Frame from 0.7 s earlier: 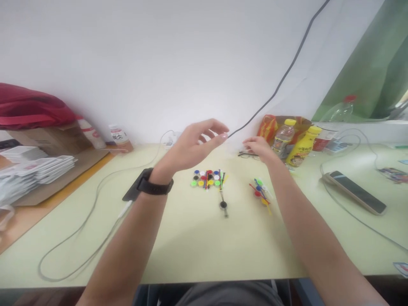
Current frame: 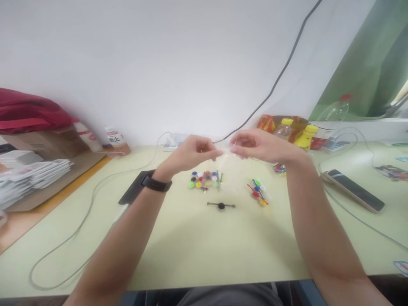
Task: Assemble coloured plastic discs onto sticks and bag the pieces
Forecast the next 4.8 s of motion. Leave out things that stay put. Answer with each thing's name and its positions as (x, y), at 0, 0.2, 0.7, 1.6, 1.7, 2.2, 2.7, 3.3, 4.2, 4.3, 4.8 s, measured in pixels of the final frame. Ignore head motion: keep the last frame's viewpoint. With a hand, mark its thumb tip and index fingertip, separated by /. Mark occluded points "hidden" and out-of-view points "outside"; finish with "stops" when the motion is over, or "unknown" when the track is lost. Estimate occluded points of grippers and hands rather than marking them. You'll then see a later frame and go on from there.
clear plastic zip bag: (226, 168) (225, 164) (219, 173) (211, 162) (209, 163) (208, 165) (209, 165) (211, 167) (204, 162) (204, 162) (216, 171)
black disc on stick: (221, 206) (221, 206) (221, 206) (221, 206) (221, 206) (221, 206) (221, 206) (221, 206) (224, 198) (228, 187) (236, 144)
left hand: (224, 155)/(216, 161) (217, 151)/(213, 152) (210, 158)/(207, 161) (185, 135)/(193, 153) (182, 132)/(198, 154) (213, 169)/(228, 158) (214, 170)/(229, 159) (218, 181)/(230, 160) (203, 176)/(209, 161) (204, 173)/(209, 163) (215, 177)/(222, 177)
right hand: (232, 155)/(233, 150) (234, 154)/(242, 158) (232, 160)/(237, 167) (224, 157)/(226, 151) (224, 159)/(225, 155) (221, 159)/(224, 158) (224, 170)/(214, 166) (235, 190)/(215, 177) (237, 197)/(234, 195) (240, 187)/(239, 186) (248, 143)/(248, 142)

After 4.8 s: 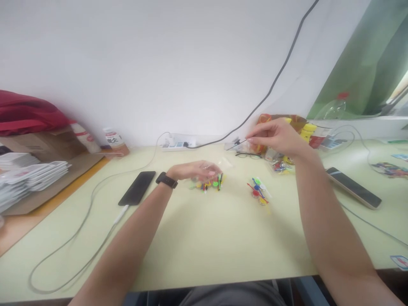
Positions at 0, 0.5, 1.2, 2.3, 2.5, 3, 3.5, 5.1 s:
black disc on stick: (237, 143) (226, 165) hidden hidden hidden hidden hidden hidden
green disc on stick: (257, 187) (257, 187) (259, 182) (243, 155) (234, 159) (221, 168) (223, 175) hidden
left hand: (216, 176)/(223, 177) (220, 171)/(230, 173) (224, 176)/(231, 180) (220, 168)/(230, 176) (220, 166)/(231, 173) (221, 164)/(232, 171) (223, 173)/(234, 169) unknown
right hand: (249, 142)/(248, 141) (237, 163)/(232, 161) (255, 183)/(257, 179) (251, 153)/(249, 151) (244, 157)/(240, 157) (229, 161)/(224, 163) (227, 161)/(233, 168) (260, 182)/(268, 179)

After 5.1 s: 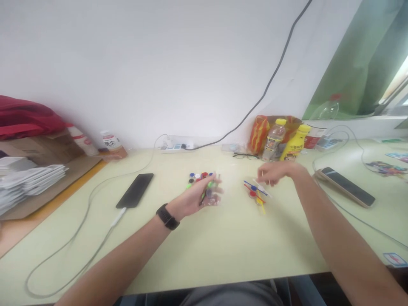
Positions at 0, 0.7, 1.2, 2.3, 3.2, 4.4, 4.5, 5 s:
clear plastic zip bag: hidden (225, 195) (222, 189) (216, 191) stops
blue and white discs on sticks: (254, 187) (251, 185) (225, 157) (220, 190) (211, 195) (209, 193) (210, 193) (213, 196)
right hand: (256, 183)/(264, 180) (262, 187)/(267, 191) (239, 152)/(245, 156) unknown

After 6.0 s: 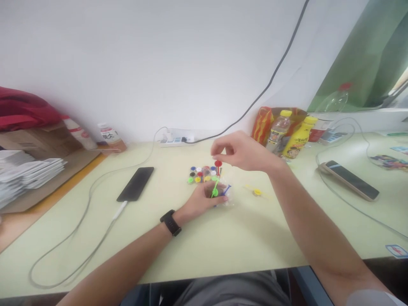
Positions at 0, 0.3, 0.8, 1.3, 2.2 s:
clear plastic zip bag: (219, 189) (218, 187) (212, 184) (218, 187) (218, 187)
red disc on stick: (218, 163) (216, 153) (206, 181) (212, 191) (208, 190)
yellow disc on stick: (258, 192) (258, 192) (258, 192) (258, 192) (243, 142)
left hand: (229, 199)/(227, 190) (228, 200)/(227, 190) (226, 191)/(221, 185) (227, 195)/(224, 183) (228, 195)/(223, 186)
right hand: (219, 156)/(217, 160) (220, 145)/(218, 148) (209, 172)/(203, 173) (235, 151)/(238, 153) (249, 135)/(252, 128)

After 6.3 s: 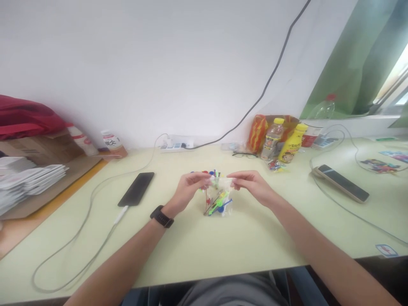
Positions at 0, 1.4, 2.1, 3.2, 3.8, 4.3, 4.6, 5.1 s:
left hand: (210, 181)/(211, 178) (210, 181)/(211, 177) (210, 182)/(210, 180) (211, 182)/(210, 181) (210, 182)/(210, 181) (211, 183)/(210, 183) (209, 182)/(211, 182) (218, 189)/(219, 184)
right hand: (233, 181)/(227, 179) (231, 179)/(229, 176) (231, 178)/(230, 179) (227, 181)/(226, 181) (231, 181)/(227, 180) (229, 181)/(228, 182) (232, 180)/(228, 180) (223, 189)/(222, 193)

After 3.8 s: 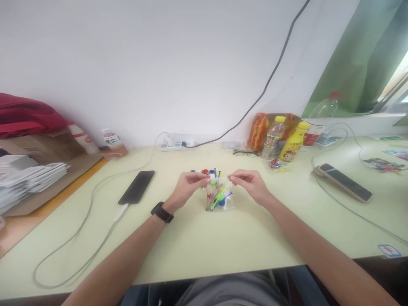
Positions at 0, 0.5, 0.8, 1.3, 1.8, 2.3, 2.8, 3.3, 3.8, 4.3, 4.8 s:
clear plastic zip bag: (219, 195) (219, 195) (219, 194) (218, 200) (222, 201) (222, 205) (246, 196) (291, 189) (295, 180) stops
green disc on stick: (219, 197) (218, 196) (220, 195) (220, 202) (223, 201) (223, 206) (246, 197) hidden hidden hidden hidden
blue and white discs on sticks: (222, 202) (222, 201) (224, 200) (222, 207) (226, 207) (226, 212) (249, 204) hidden hidden hidden hidden
red disc on stick: (209, 196) (209, 195) (211, 196) (209, 201) (212, 199) (213, 204) (236, 193) hidden hidden hidden hidden
yellow disc on stick: (216, 197) (216, 197) (217, 196) (216, 202) (220, 200) (222, 202) (246, 193) hidden hidden hidden hidden
left hand: (210, 181)/(210, 180) (211, 181)/(210, 181) (209, 181)/(211, 181) (218, 188)/(219, 183) (218, 188)/(218, 190) (222, 194)/(222, 195) (207, 177)/(207, 180) (217, 190)/(215, 194) (216, 188)/(214, 192) (196, 172)/(196, 168) (204, 185)/(205, 170)
right hand: (231, 180)/(228, 179) (229, 179)/(228, 180) (232, 179)/(228, 179) (223, 188)/(222, 192) (228, 187)/(227, 192) (227, 190)/(226, 194) (252, 184)/(252, 188) (290, 204)/(281, 203) (287, 194)/(285, 194) (255, 198)/(247, 187) (212, 185)/(205, 177)

